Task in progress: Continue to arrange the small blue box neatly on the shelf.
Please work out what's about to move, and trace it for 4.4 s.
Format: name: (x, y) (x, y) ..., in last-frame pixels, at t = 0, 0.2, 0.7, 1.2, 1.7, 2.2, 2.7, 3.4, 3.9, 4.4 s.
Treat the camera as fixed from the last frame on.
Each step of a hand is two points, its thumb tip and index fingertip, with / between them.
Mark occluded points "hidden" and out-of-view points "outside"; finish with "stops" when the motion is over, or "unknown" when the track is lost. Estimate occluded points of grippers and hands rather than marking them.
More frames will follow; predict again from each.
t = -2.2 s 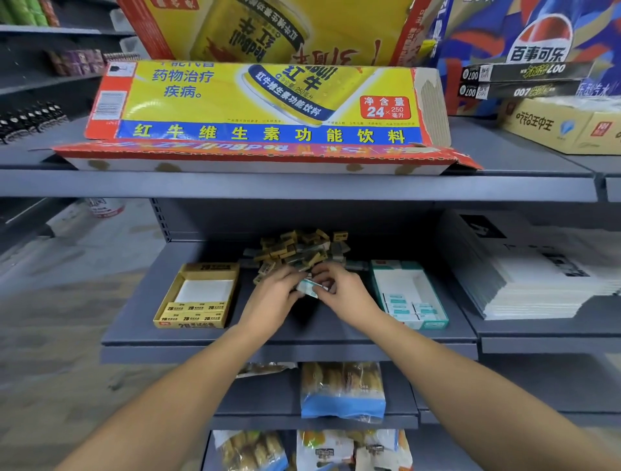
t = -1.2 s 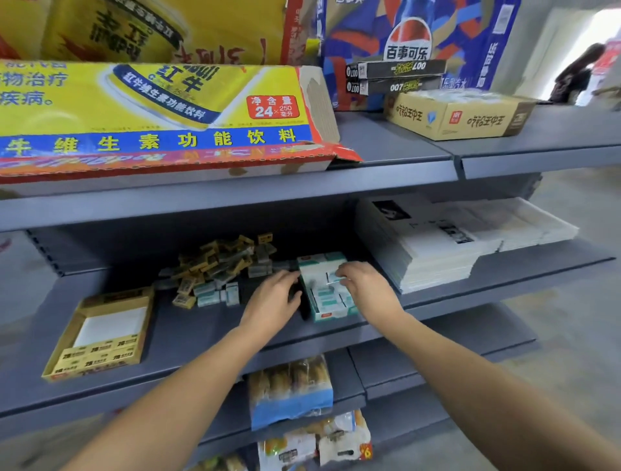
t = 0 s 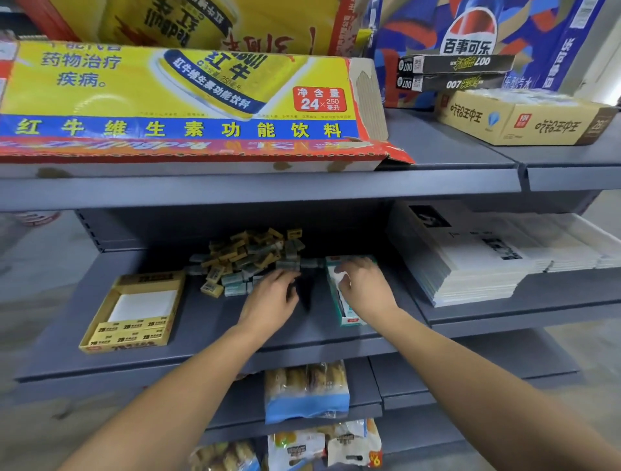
small blue and white box: hidden hidden (235, 289) (238, 292) (252, 279) (262, 284) (287, 278) (349, 281) hidden hidden
left hand: (293, 286)/(299, 268) (253, 292)/(258, 273) (206, 298)/(214, 284) (214, 293)/(217, 275) (244, 288)/(241, 270) (239, 290)/(246, 269) (273, 286)/(275, 272) (313, 282)/(313, 262) (302, 284)/(302, 266) (272, 283)/(275, 266)
right hand: (348, 278)/(338, 272) (299, 280)/(289, 274) (250, 291)/(243, 282) (254, 291)/(247, 288) (266, 287)/(261, 278) (267, 286)/(262, 260) (290, 287)/(284, 273) (354, 282)/(349, 278) (348, 285)/(341, 283) (325, 276)/(312, 268)

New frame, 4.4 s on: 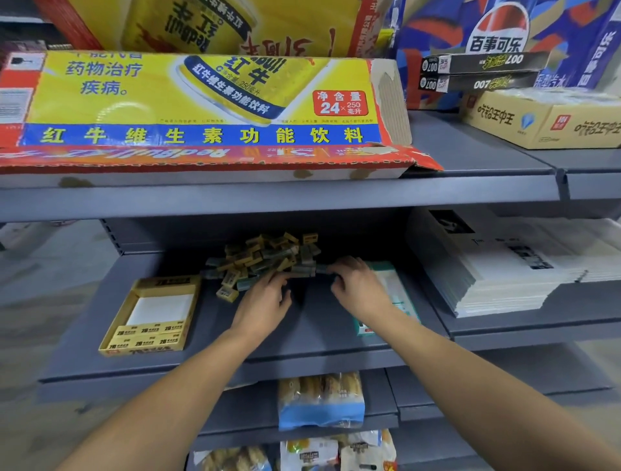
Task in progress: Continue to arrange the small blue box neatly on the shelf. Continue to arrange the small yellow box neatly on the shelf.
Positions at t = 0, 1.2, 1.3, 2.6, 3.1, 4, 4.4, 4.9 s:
small blue and white box: hidden (282, 286) (281, 284) (387, 289) hidden hidden (386, 290) (386, 290)
small yellow box: hidden hidden hidden hidden hidden (224, 293) (233, 297) (261, 284)
left hand: (287, 290)/(290, 272) (258, 296)/(259, 279) (266, 296)/(262, 277) (341, 282)/(339, 272) (326, 289)/(325, 276) (203, 292)/(205, 281) (213, 291)/(218, 279) (259, 291)/(260, 275)
right hand: (342, 283)/(329, 274) (294, 293)/(282, 270) (293, 289)/(279, 268) (408, 305)/(390, 298) (383, 285)/(381, 291) (224, 298)/(226, 288) (246, 300)/(239, 295) (270, 289)/(268, 276)

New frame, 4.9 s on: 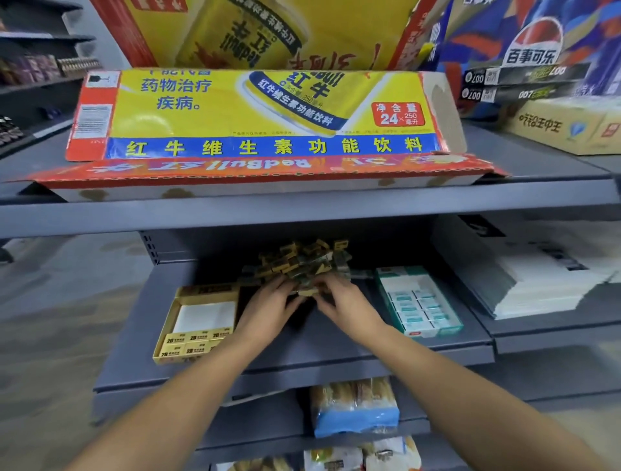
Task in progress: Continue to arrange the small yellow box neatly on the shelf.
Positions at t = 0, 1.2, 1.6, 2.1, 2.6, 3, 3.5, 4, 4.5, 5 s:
small yellow box: (307, 290) (321, 290) (309, 286) (207, 305) (188, 318) (179, 327) stops
small yellow box: hidden hidden hidden hidden hidden hidden hidden (268, 291) (297, 282) (314, 284)
left hand: (303, 297)/(301, 281) (314, 295)/(314, 274) (303, 292)/(305, 277) (177, 313)/(184, 305) (123, 340)/(132, 322) (129, 341)/(135, 323) (248, 300)/(252, 283) (242, 291)/(247, 278) (294, 289)/(293, 275) (310, 292)/(312, 268)
right hand: (315, 295)/(312, 282) (321, 287)/(323, 274) (315, 292)/(312, 280) (212, 307)/(210, 300) (182, 326)/(183, 325) (180, 328)/(180, 332) (280, 293)/(269, 287) (276, 288)/(258, 276) (305, 291)/(298, 278) (325, 283)/(316, 272)

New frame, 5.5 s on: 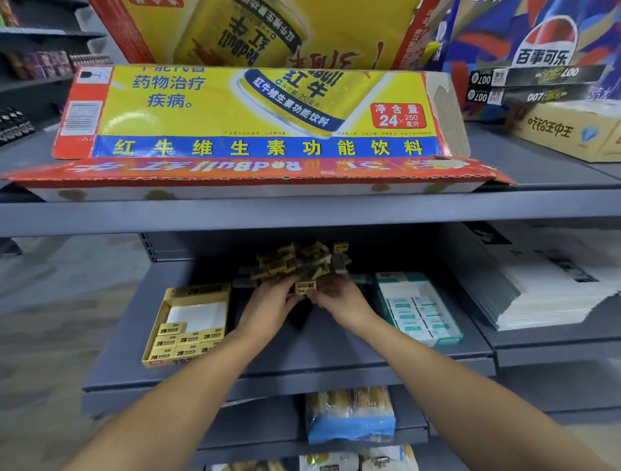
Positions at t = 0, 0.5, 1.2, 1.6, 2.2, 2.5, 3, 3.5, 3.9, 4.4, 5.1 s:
small yellow box: (306, 286) (311, 286) (225, 299) (204, 319) stops
small yellow box: hidden hidden hidden hidden hidden hidden hidden hidden hidden (275, 294) (288, 287)
left hand: (300, 294)/(304, 276) (306, 293)/(309, 276) (194, 308)/(202, 294) (141, 331)/(154, 310) (150, 327)/(158, 311) (150, 329)/(161, 319) (201, 302)/(204, 288) (243, 295)/(247, 283) (240, 299)/(244, 288) (256, 294)/(259, 284) (277, 300)/(277, 282)
right hand: (310, 291)/(311, 292) (315, 289)/(315, 279) (226, 304)/(224, 294) (197, 322)/(198, 321) (210, 311)/(206, 304) (222, 309)/(218, 303) (261, 296)/(259, 286) (290, 298)/(277, 283) (292, 288)/(276, 277) (285, 294)/(274, 279) (293, 295)/(285, 273)

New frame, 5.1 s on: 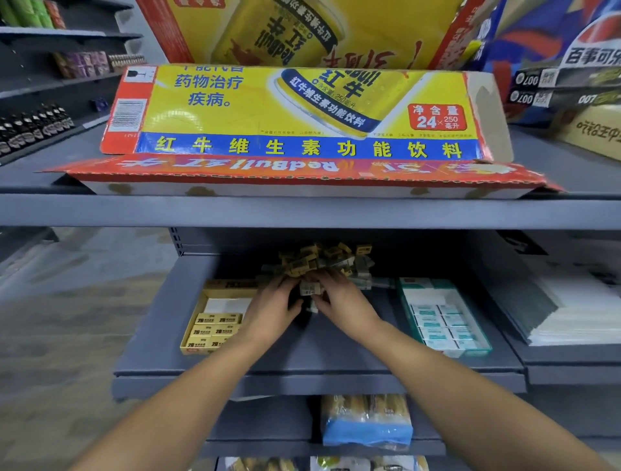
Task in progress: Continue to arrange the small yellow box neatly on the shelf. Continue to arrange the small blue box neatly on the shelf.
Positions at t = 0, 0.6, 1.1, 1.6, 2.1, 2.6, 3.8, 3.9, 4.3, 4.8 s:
small yellow box: (310, 287) (326, 291) (322, 287) (327, 292) (306, 288) (245, 309) (243, 318) stops
left hand: (299, 300)/(299, 282) (317, 299)/(326, 278) (314, 295)/(318, 279) (317, 297)/(321, 282) (297, 296)/(298, 281) (207, 311)/(218, 291) (296, 298)/(301, 286) (307, 297)/(310, 288) (320, 302)/(306, 297) (308, 295)/(308, 279)
right hand: (316, 296)/(308, 273) (333, 297)/(329, 286) (328, 298)/(330, 291) (330, 290)/(333, 283) (308, 295)/(303, 282) (245, 313)/(242, 304) (336, 300)/(318, 288) (343, 299)/(325, 286) (350, 301)/(337, 286) (345, 289)/(341, 270)

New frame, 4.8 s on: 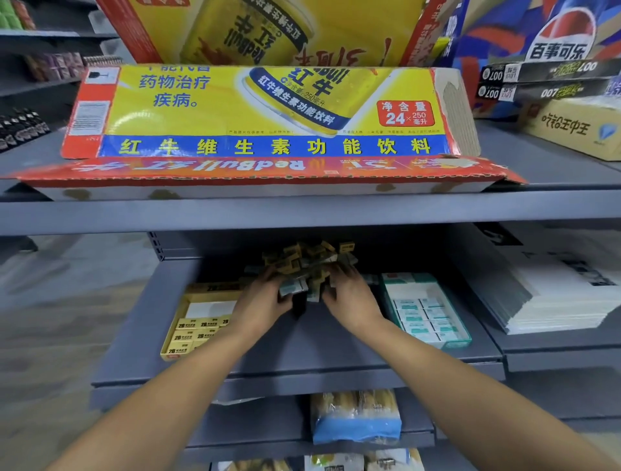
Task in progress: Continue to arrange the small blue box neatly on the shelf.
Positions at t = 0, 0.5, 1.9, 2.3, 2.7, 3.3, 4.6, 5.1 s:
small blue and white box: (293, 286) (300, 284) (307, 284) (306, 287) (310, 285) (405, 281) hidden (402, 297)
left hand: (291, 295)/(292, 279) (294, 295)/(297, 277) (302, 289)/(304, 269) (299, 294)/(302, 277) (304, 293)/(304, 278) (399, 285)/(397, 277) (366, 284)/(366, 268) (282, 292)/(282, 271)
right hand: (328, 287)/(323, 268) (313, 296)/(308, 272) (311, 275)/(312, 265) (309, 277)/(311, 267) (321, 274)/(319, 265) (455, 277)/(449, 267) (385, 290)/(384, 271) (309, 293)/(309, 288)

